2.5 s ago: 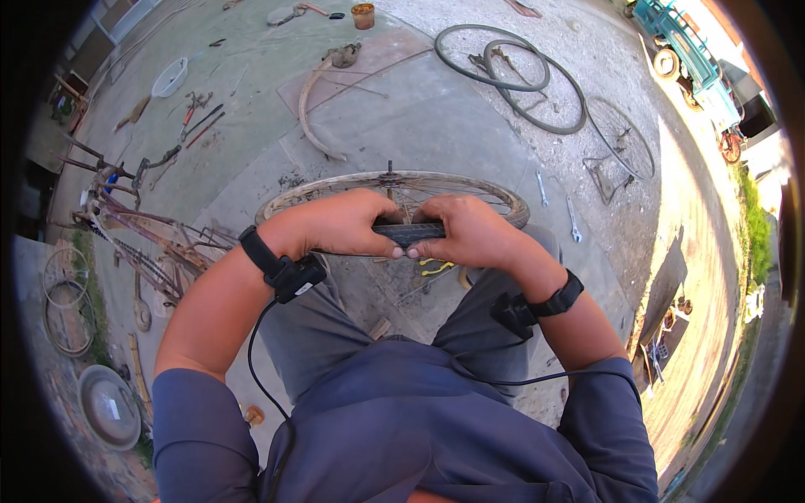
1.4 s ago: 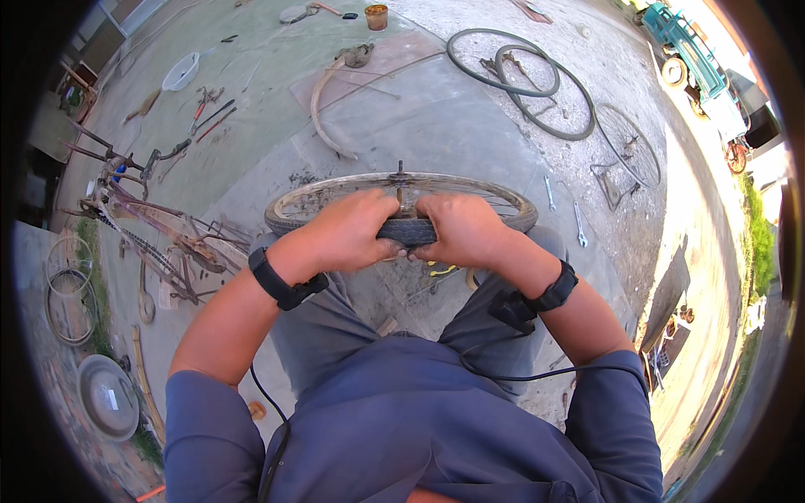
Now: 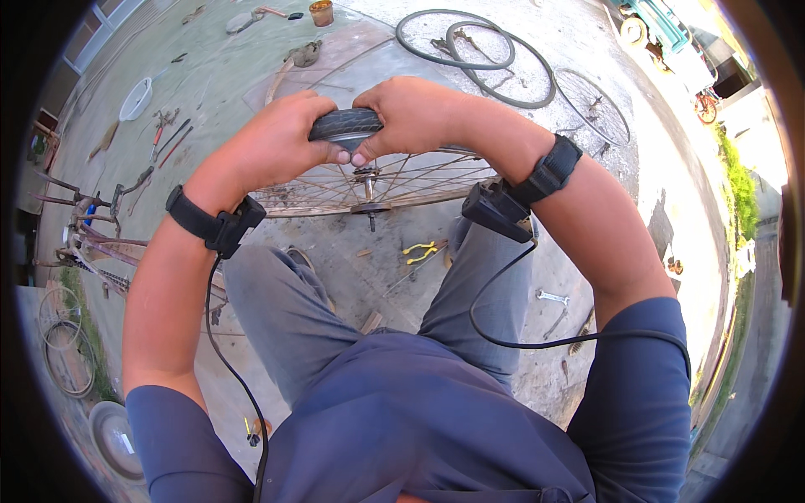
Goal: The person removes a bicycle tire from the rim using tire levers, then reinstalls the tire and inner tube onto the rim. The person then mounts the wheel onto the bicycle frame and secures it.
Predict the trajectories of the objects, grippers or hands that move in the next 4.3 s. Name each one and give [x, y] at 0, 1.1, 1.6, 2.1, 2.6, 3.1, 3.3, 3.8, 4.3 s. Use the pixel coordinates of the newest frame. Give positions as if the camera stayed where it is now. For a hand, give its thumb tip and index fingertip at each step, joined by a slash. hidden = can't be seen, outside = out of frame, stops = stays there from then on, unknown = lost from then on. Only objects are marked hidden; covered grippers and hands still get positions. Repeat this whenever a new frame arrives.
spoked bicycle wheel with black tire: [366, 174] [375, 176] [393, 161] [399, 155] [383, 151] [386, 156] [390, 157] [386, 156] [354, 135]
left hand: [339, 161]/[329, 129] [343, 119]/[335, 95] [322, 119]/[310, 100] [326, 89]/[308, 85] [292, 83]/[289, 85] [302, 69]/[304, 79] [318, 59]/[323, 66] [340, 43]/[337, 56] [291, 17]/[291, 27]
right hand: [360, 166]/[368, 129] [369, 122]/[373, 89] [427, 65]/[422, 25] [620, 200]/[626, 182] [509, 360]/[508, 360] [471, 337]/[471, 335] [479, 356]/[478, 355] [511, 378]/[520, 377] [520, 365]/[531, 372]

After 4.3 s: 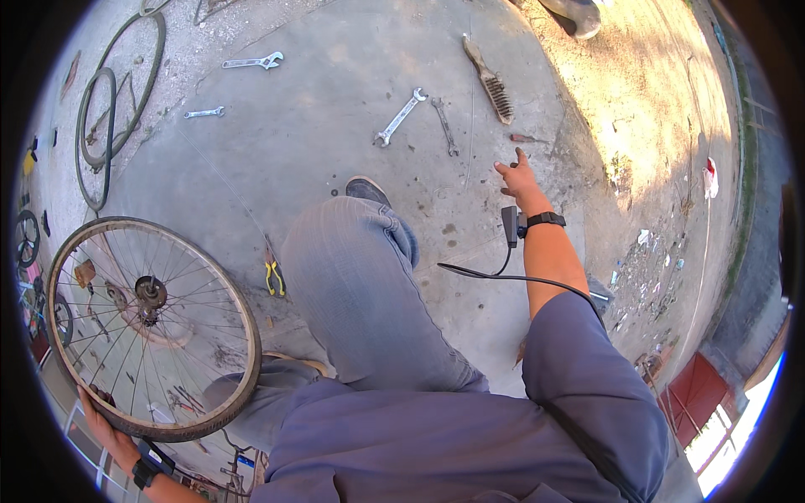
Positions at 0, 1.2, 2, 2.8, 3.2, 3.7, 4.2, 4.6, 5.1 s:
spoked bicycle wheel with black tire: [150, 306] [129, 322] [130, 350] [125, 387] [128, 422] [137, 373] [142, 381] [143, 378] [144, 363]
screwdriver with red and black handle: [525, 138] [534, 130] [42, 318] hidden hidden [130, 409] [110, 372] [106, 364] [109, 365]
left hand: [79, 391]/[84, 382] [82, 376]/[90, 375] [82, 317]/[88, 303] [58, 357]/[65, 341] [68, 399]/[74, 391] [102, 372]/[104, 350] [87, 356]/[84, 340] [86, 354]/[82, 336] [92, 350]/[88, 335]
right hand: [493, 165]/[518, 150] [536, 127]/[534, 123] [65, 321]/[57, 264] [99, 360]/[62, 353] [117, 398]/[82, 406] [90, 348]/[67, 336] [88, 363]/[55, 358] [79, 360]/[56, 353] [73, 341]/[54, 334]

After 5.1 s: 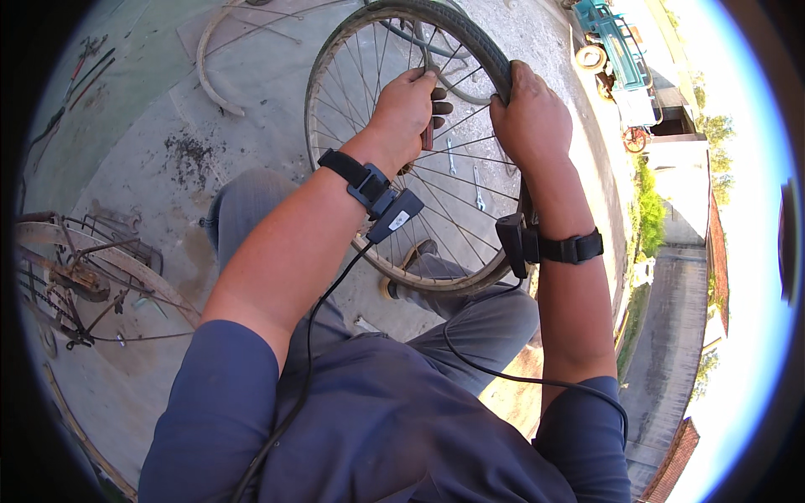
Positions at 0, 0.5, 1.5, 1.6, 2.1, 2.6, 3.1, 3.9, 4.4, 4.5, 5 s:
spoked bicycle wheel with black tire: [409, 167] [404, 167] [398, 158] [399, 158] [409, 156] [404, 155] [404, 150] [405, 148] [407, 144] [409, 149] [410, 151]
screwdriver with red and black handle: [428, 113] [432, 99] [441, 100] [443, 100] [442, 99] [466, 114] [475, 94] [480, 90] [482, 99] [486, 104] [497, 123]
left hand: [432, 73]/[441, 76] [450, 81]/[455, 84] [455, 97]/[454, 91] [454, 98]/[453, 92] [450, 102]/[455, 100] [475, 121]/[470, 107] [476, 99]/[475, 83] [480, 96]/[478, 80] [487, 108]/[487, 94] [489, 111]/[488, 97] [497, 134]/[500, 115]
right hand: [494, 103]/[514, 76] [474, 75]/[497, 58] [469, 90]/[503, 84] [460, 84]/[501, 81] [481, 68]/[508, 74] [507, 46]/[512, 69] [516, 52]/[510, 65] [506, 78]/[520, 67] [522, 97]/[525, 73] [527, 107]/[534, 82] [525, 107]/[538, 86]

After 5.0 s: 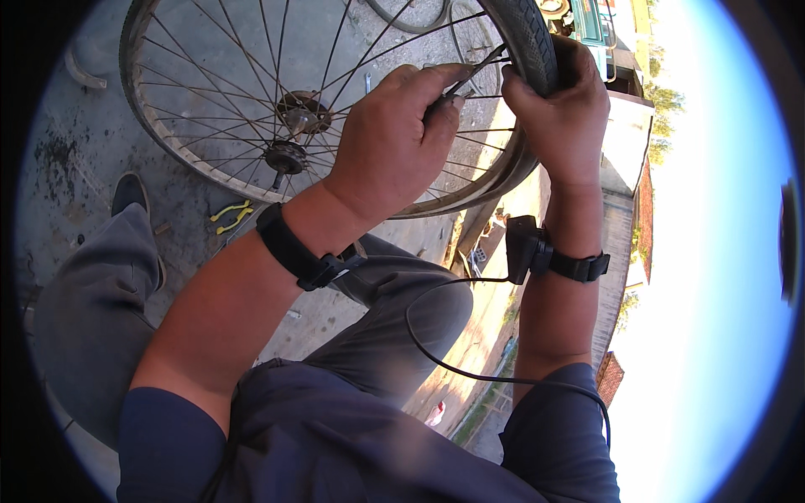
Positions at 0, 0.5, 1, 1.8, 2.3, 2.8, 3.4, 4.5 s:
spoked bicycle wheel with black tire: [298, 123] [294, 123] [293, 124] [294, 122] [293, 118] [306, 114] [308, 115] [315, 136]
screwdriver with red and black handle: [454, 88] [456, 93] [454, 84] [453, 75] [440, 61] [445, 135] [465, 131] [472, 136]
left hand: [452, 107]/[461, 74] [455, 109]/[465, 80] [451, 103]/[462, 75] [457, 82]/[465, 56] [448, 73]/[450, 46] [437, 145]/[444, 126] [460, 139]/[466, 121] [468, 144]/[475, 132]
right hand: [506, 68]/[535, 40] [505, 71]/[520, 53] [535, 66]/[536, 39] [545, 55]/[538, 32] [492, 62]/[542, 45] [520, 54]/[529, 37] [519, 89]/[537, 44] [506, 122]/[526, 82]

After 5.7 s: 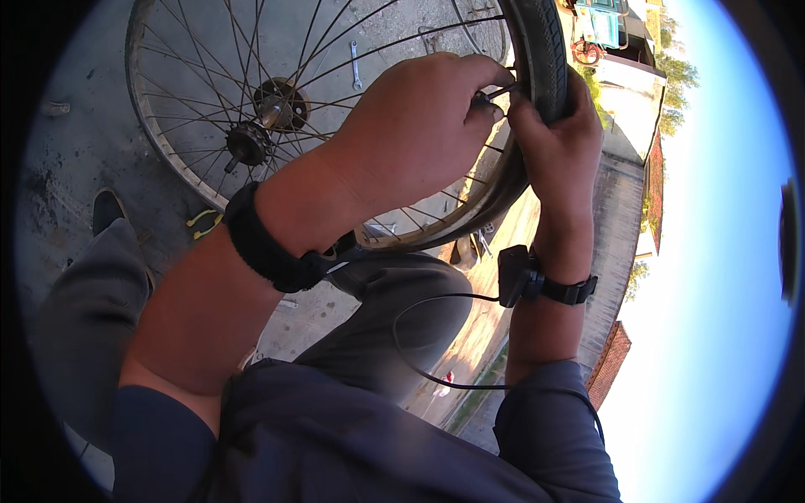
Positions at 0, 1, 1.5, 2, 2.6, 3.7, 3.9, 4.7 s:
spoked bicycle wheel with black tire: [272, 113] [373, 143] [350, 202] [358, 264] [362, 276] [383, 328] outside outside
screwdriver with red and black handle: [485, 98] [509, 155] [526, 211] [725, 243] [682, 321] outside hidden hidden
left hand: [476, 112]/[492, 84] [474, 208]/[521, 137] [495, 296]/[543, 132] [708, 405]/[668, 123] [628, 413]/[686, 88] outside outside unknown
right hand: [518, 99]/[538, 66] [532, 103]/[541, 73] [498, 95]/[519, 65] [491, 91]/[507, 71] [495, 202]/[535, 118] [526, 250]/[553, 124] [451, 482]/[493, 423] outside

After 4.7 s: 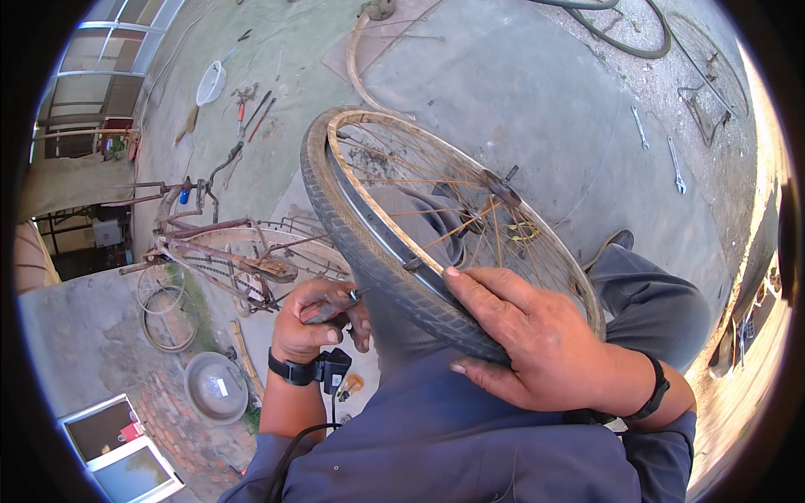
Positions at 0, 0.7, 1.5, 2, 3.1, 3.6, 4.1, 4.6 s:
spoked bicycle wheel with black tire: [472, 220] [540, 172] [555, 192] [548, 192] [554, 199] [573, 196] [577, 190] [583, 187]
screwdriver with red and black handle: [333, 307] [417, 73] [372, 112] [356, 117] [576, 148] [578, 113] [585, 118] [592, 112]
left hand: [330, 343]/[346, 290] [392, 74]/[432, 53] [602, 179]/[603, 131] [615, 176]/[597, 129] [539, 193]/[521, 77] [555, 67]/[548, 13] [556, 43]/[536, 12] [627, 133]/[633, 68]
right hand: [464, 370]/[451, 272] [626, 216]/[651, 181] [612, 211]/[635, 182] [614, 195]/[622, 178] [634, 130]/[639, 97] [665, 98]/[652, 88] [665, 97]/[657, 110] [662, 91]/[662, 103]

